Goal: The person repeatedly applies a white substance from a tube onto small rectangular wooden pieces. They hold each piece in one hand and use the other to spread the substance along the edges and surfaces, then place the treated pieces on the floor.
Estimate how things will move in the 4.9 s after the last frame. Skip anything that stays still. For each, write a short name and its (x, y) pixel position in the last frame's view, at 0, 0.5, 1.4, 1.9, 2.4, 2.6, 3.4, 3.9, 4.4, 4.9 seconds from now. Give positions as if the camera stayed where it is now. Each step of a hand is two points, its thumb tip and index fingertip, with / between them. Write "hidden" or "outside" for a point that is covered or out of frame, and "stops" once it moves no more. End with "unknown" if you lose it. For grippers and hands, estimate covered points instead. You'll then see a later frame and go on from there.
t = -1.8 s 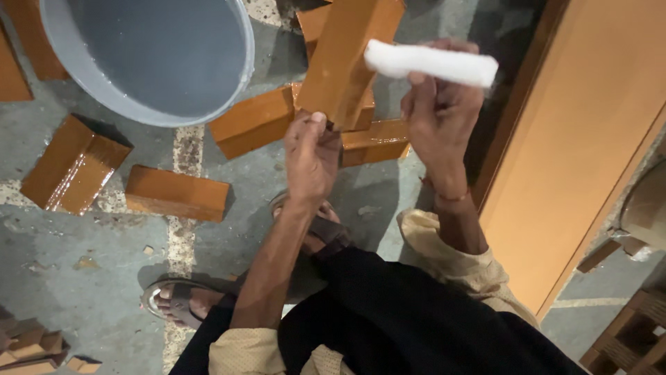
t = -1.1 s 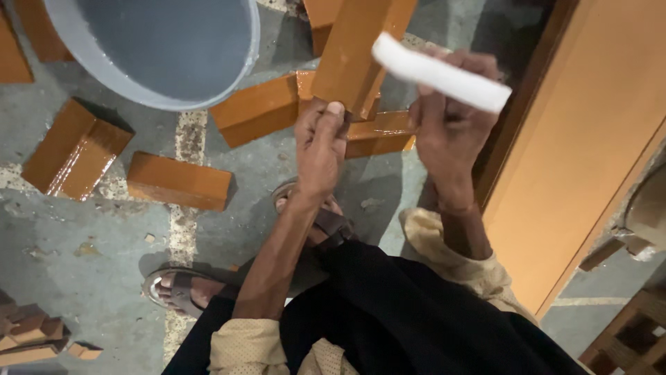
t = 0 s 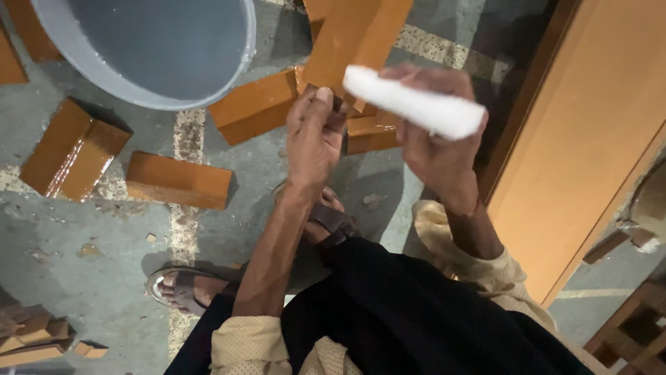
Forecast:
white foam strip: (414, 102) (400, 127) (456, 91) (497, 88) (566, 113) (555, 119) (610, 74) outside outside (236, 33)
orange-brown angled piece: (356, 44) (358, 45) (369, 39) (389, 54) (424, 49) (413, 38) stops
orange-brown angled piece: hidden hidden hidden hidden hidden hidden outside outside (3, 176) (138, 153)
left hand: (321, 93)/(338, 85) (320, 91)/(333, 96) (316, 99)/(324, 104) (345, 94)/(356, 101) (433, 27)/(404, 23) outside (406, 61)/(395, 50) outside outside (48, 141)/(106, 115)
right hand: (408, 104)/(415, 85) (397, 139)/(397, 110) (449, 89)/(452, 66) (478, 100)/(495, 78) (545, 116)/(543, 116) (539, 120)/(536, 114) (606, 94)/(625, 84) (201, 6)/outside outside (242, 45)/(222, 23)

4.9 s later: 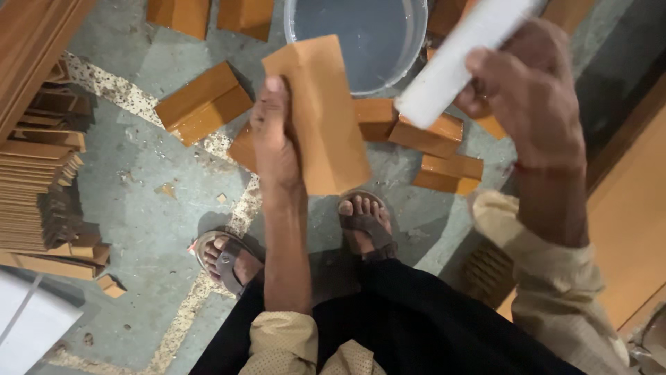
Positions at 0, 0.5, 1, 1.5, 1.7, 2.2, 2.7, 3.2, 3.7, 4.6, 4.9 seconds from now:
white foam strip: (466, 54) (432, 136) (503, 90) (468, 97) (451, 126) (448, 176) (433, 169) (463, 112) (501, 82) (468, 162) (580, 141)
orange-brown angled piece: (317, 115) (352, 131) (360, 132) (359, 135) (357, 129) (349, 117) (341, 113) (376, 74) (412, 57) (399, 57) (416, 32)
left hand: (272, 81)/(305, 79) (322, 95)/(342, 85) (334, 102)/(354, 90) (337, 103)/(354, 80) (332, 99)/(349, 78) (315, 91)/(331, 73) (301, 90)/(321, 82) (341, 45)/(362, 25) (385, 18)/(397, 23) (361, 16)/(385, 8) (360, 40)/(349, 19)
right hand: (467, 63)/(458, 45) (429, 122)/(441, 92) (477, 100)/(509, 81) (453, 99)/(470, 90) (444, 121)/(449, 109) (447, 167)/(441, 160) (435, 156)/(433, 150) (467, 115)/(470, 98) (502, 98)/(509, 69) (475, 153)/(471, 143) (558, 145)/(563, 141)

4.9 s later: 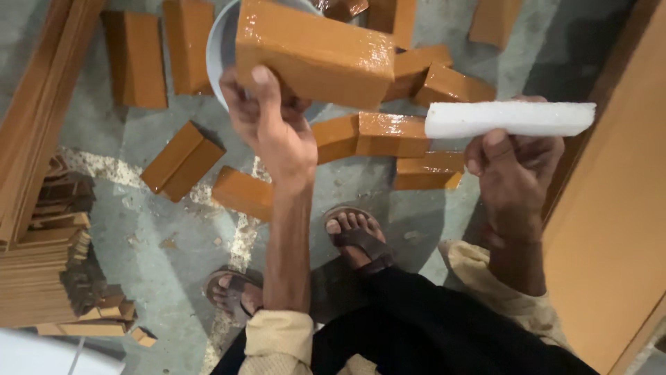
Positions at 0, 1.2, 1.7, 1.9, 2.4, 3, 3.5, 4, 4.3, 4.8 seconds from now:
white foam strip: (510, 119) (442, 135) (360, 29) (301, 23) outside outside (366, 80) outside (390, 105) (464, 14)
orange-brown angled piece: (314, 57) (361, 83) (164, 43) (152, 42) (233, 20) (283, 35) (284, 19) (318, 48) (323, 37) (323, 45)
left hand: (261, 82)/(250, 65) (326, 146)/(337, 108) (158, 155)/(169, 118) (136, 152)/(153, 125) (203, 122)/(215, 98) (249, 126)/(259, 86) (266, 116)/(275, 94) (291, 133)/(298, 102) (293, 128)/(301, 108) (286, 134)/(291, 100)
right hand: (490, 127)/(495, 122) (431, 136)/(439, 121) (358, 46)/(361, 17) (310, 42)/(306, 14) outside outside (376, 74)/(373, 75) outside (399, 96)/(391, 85) (453, 24)/(461, 8)

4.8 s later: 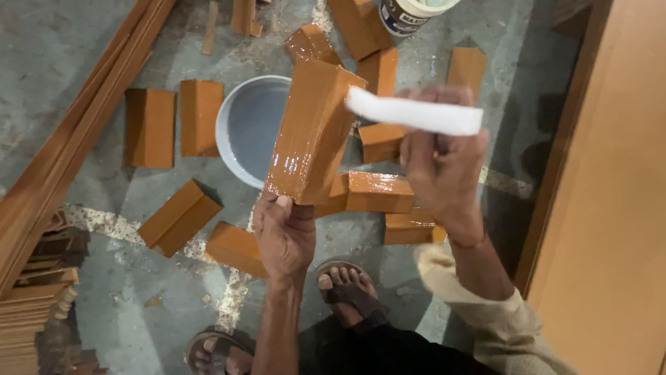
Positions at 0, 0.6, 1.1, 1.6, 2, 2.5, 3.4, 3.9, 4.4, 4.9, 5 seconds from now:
white foam strip: (414, 114) (401, 129) (390, 140) (379, 171) (387, 163) (394, 139) (393, 153) (377, 192) (371, 209) (373, 232) (413, 196)
orange-brown angled piece: (314, 132) (315, 125) (320, 123) (321, 124) (325, 126) (315, 125) (326, 128) (330, 125) (324, 125) (319, 128) (320, 129)
left hand: (283, 201)/(288, 174) (284, 192)/(299, 181) (293, 192)/(303, 183) (300, 189)/(309, 178) (296, 187)/(310, 173) (279, 186)/(297, 180) (293, 187)/(306, 185) (302, 194)/(314, 185) (293, 190)/(308, 186) (281, 188)/(299, 192) (281, 196)/(298, 190)
right hand: (408, 119)/(412, 110) (396, 137)/(394, 129) (387, 146)/(388, 134) (380, 174)/(378, 162) (391, 168)/(388, 157) (390, 148)/(385, 138) (392, 158)/(390, 144) (385, 192)/(393, 172) (368, 210)/(371, 187) (384, 216)/(378, 205) (408, 181)/(406, 167)

